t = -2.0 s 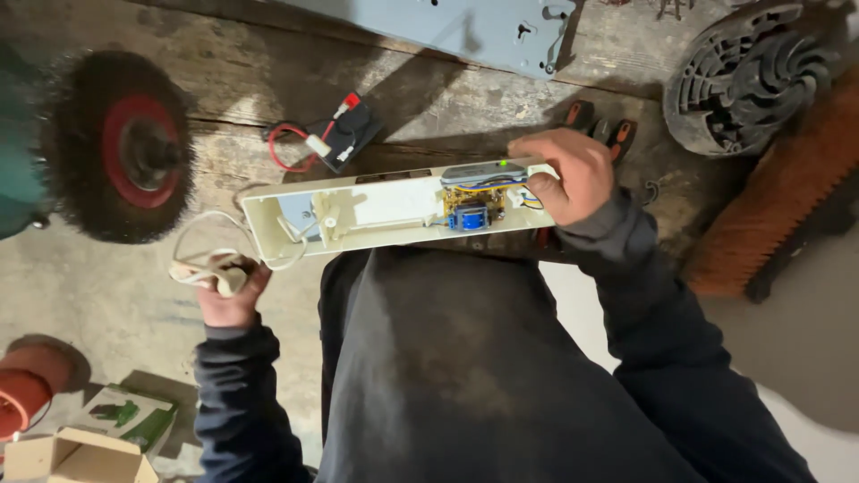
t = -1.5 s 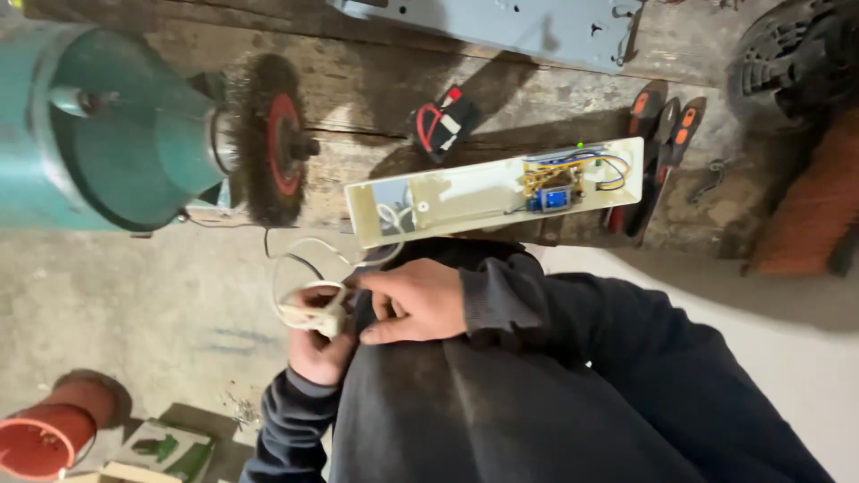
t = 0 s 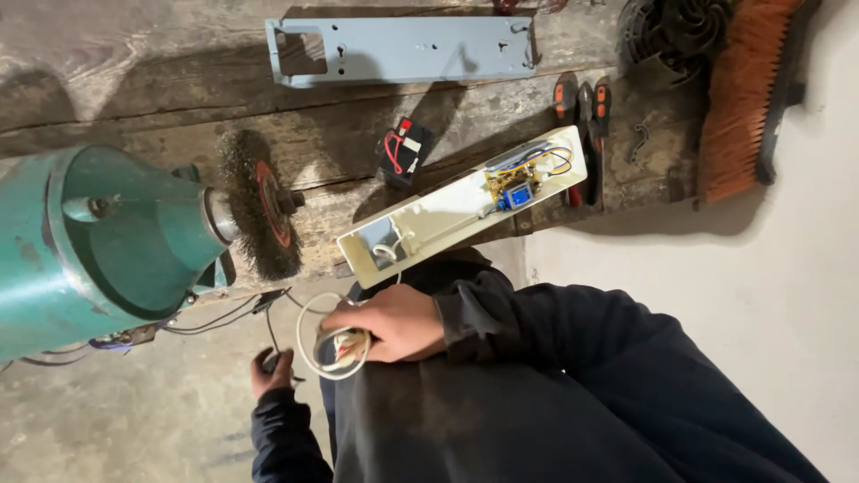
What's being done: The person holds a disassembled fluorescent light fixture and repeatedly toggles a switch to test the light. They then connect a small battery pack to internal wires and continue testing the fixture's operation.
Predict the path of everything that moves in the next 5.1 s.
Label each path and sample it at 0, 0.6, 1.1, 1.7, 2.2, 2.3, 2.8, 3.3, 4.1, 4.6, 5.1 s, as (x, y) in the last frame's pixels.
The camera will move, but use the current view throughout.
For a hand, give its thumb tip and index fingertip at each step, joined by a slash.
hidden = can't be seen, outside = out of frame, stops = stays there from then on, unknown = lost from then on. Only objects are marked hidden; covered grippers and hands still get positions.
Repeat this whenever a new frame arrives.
cream plastic light fixture housing: (463, 207) (463, 207) (463, 207) (477, 187) (487, 175) (489, 175) (474, 173) (474, 173) (471, 193) (482, 196) (479, 181)
coiled white power cord with plug: (336, 342) (313, 307) (319, 261) (337, 233) stops
small black battery with red and black leads: (404, 150) (404, 150) (404, 150) (404, 150) (419, 138) (425, 135) (419, 144) (409, 152) (428, 156) (423, 146) (417, 149)
black extension cord: (271, 338) (268, 297) hidden hidden hidden hidden hidden hidden hidden hidden hidden
left hand: (288, 353)/(271, 350) (335, 346)/(284, 312) (331, 285)/(301, 264) (441, 252)/(438, 223) (460, 115)/(451, 100) (485, 116)/(474, 105) (506, 145)/(511, 124) (496, 158)/(497, 143) (547, 164)/(562, 140) (538, 142)/(556, 124) (539, 159)/(559, 144)
right hand: (348, 358)/(324, 326) (341, 331)/(326, 319) (463, 224)/(457, 210) (569, 105)/(567, 86) (586, 121)/(587, 97) (587, 119)/(588, 98) (517, 150)/(523, 117) (505, 164)/(510, 135) (585, 163)/(583, 96) (579, 173)/(577, 99) (575, 157)/(575, 94)

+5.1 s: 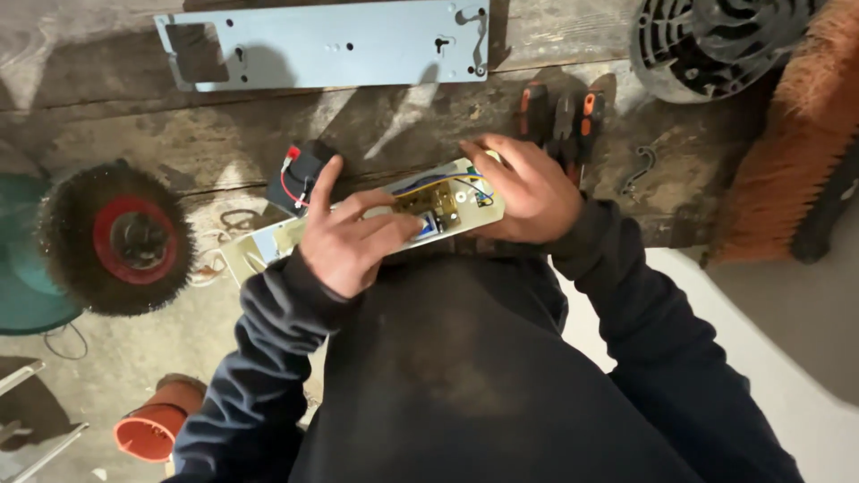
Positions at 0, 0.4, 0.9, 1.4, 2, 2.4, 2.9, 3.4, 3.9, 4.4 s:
cream plastic light fixture housing: (396, 208) (405, 219) (407, 214) (406, 208) (404, 209) (406, 210) (395, 237) (397, 234) (374, 259) (357, 261)
small black battery with red and black leads: (301, 178) (302, 177) (301, 176) (299, 175) (294, 179) (294, 183) (296, 178) (317, 159) (304, 161) (302, 157)
left hand: (391, 237)/(414, 224) (396, 232)/(418, 214) (399, 239)/(413, 222) (397, 239)/(415, 227) (397, 239)/(415, 233) (399, 240)/(412, 236) (400, 224)/(407, 218) (398, 222)/(401, 211) (350, 242)/(347, 235) (332, 272)/(331, 259)
right hand: (466, 226)/(465, 144) (445, 230)/(438, 153) (443, 231)/(438, 150) (448, 237)/(439, 150) (445, 237)/(439, 153) (441, 241)/(438, 154) (427, 223)/(426, 211) (433, 212)/(428, 200) (369, 255)/(375, 234) (370, 257)/(370, 242)

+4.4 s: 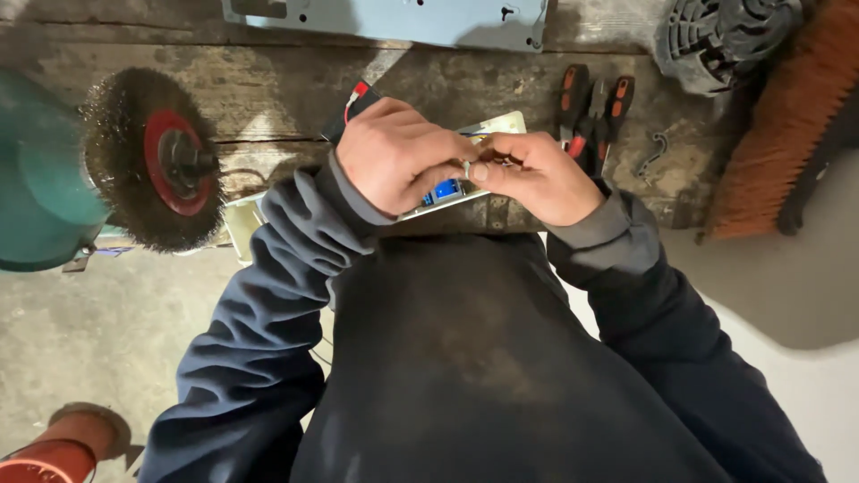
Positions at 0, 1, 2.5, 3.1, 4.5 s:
cream plastic light fixture housing: (443, 190) (460, 178) (416, 191) (465, 182) (496, 109)
small black battery with red and black leads: (352, 110) (407, 83) (396, 120) (360, 134) (425, 34)
left hand: (460, 172)/(469, 154) (462, 145)/(458, 129) (464, 219)/(461, 196) (441, 245)/(439, 222) (543, 141)/(555, 99)
right hand: (477, 174)/(465, 168) (499, 174)/(488, 141) (545, 190)/(524, 113) (611, 161)/(592, 65) (623, 150)/(639, 16)

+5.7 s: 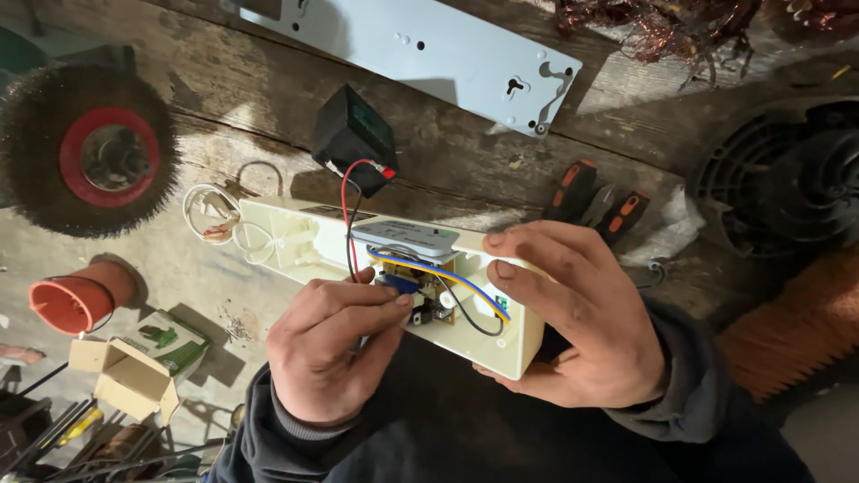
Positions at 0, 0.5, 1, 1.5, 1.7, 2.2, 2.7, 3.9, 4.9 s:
cream plastic light fixture housing: (389, 275) (393, 275) (404, 283) (399, 296) (396, 300) (397, 300) (397, 296) (385, 284) (383, 330)
small black battery with red and black leads: (354, 138) (354, 141) (357, 149) (332, 157) (329, 159) (334, 163) (335, 161) (304, 162) (351, 239)
left hand: (403, 315)/(404, 302) (400, 319)/(404, 305) (392, 312)/(389, 299) (370, 308)/(369, 297) (372, 312)/(371, 302) (377, 312)/(370, 303) (376, 313)/(373, 302) (289, 296)/(331, 288) (359, 371)/(346, 361)
right hand: (485, 357)/(491, 264) (484, 361)/(496, 263) (476, 370)/(509, 244) (443, 393)/(525, 241) (444, 391)/(523, 240) (445, 387)/(517, 244) (445, 383)/(513, 241) (467, 361)/(530, 233) (453, 417)/(513, 313)

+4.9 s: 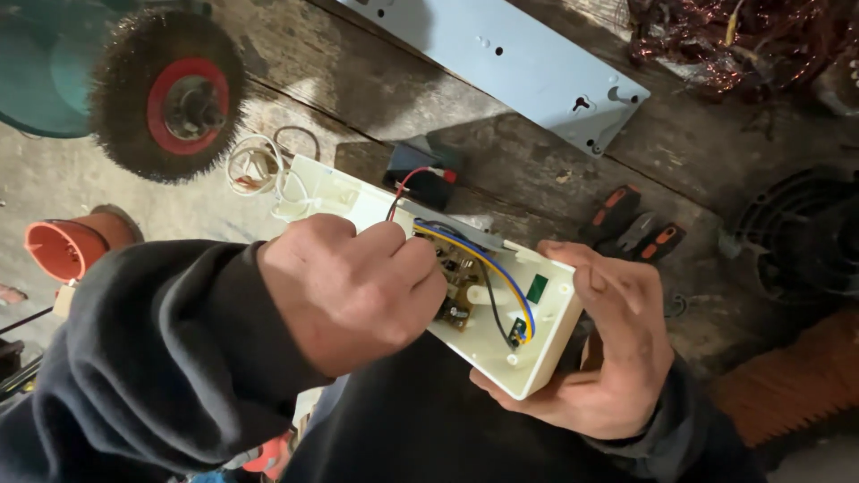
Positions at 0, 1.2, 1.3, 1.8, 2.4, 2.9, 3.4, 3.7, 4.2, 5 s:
cream plastic light fixture housing: (436, 266) (434, 237) (435, 237) (461, 240) (462, 237) (464, 237) (452, 236) (451, 237) (447, 237) (456, 240)
small black battery with red and black leads: (421, 174) (435, 154) (437, 155) (456, 155) (462, 157) (458, 163) stops
left hand: (404, 302)/(396, 289) (418, 276)/(412, 273) (419, 278)/(416, 274) (414, 262)/(411, 265) (414, 262)/(415, 260) (421, 265)/(416, 268) (426, 265)/(431, 256) (423, 263)/(423, 262) (421, 264)/(423, 252) (415, 258)/(423, 241)
right hand: (482, 367)/(579, 255) (480, 321)/(574, 238) (479, 320)/(569, 236) (477, 315)/(554, 225) (470, 316)/(551, 225) (471, 316)/(551, 219) (469, 319)/(541, 220) (466, 319)/(540, 221) (474, 317)/(542, 224) (467, 334)/(545, 220)

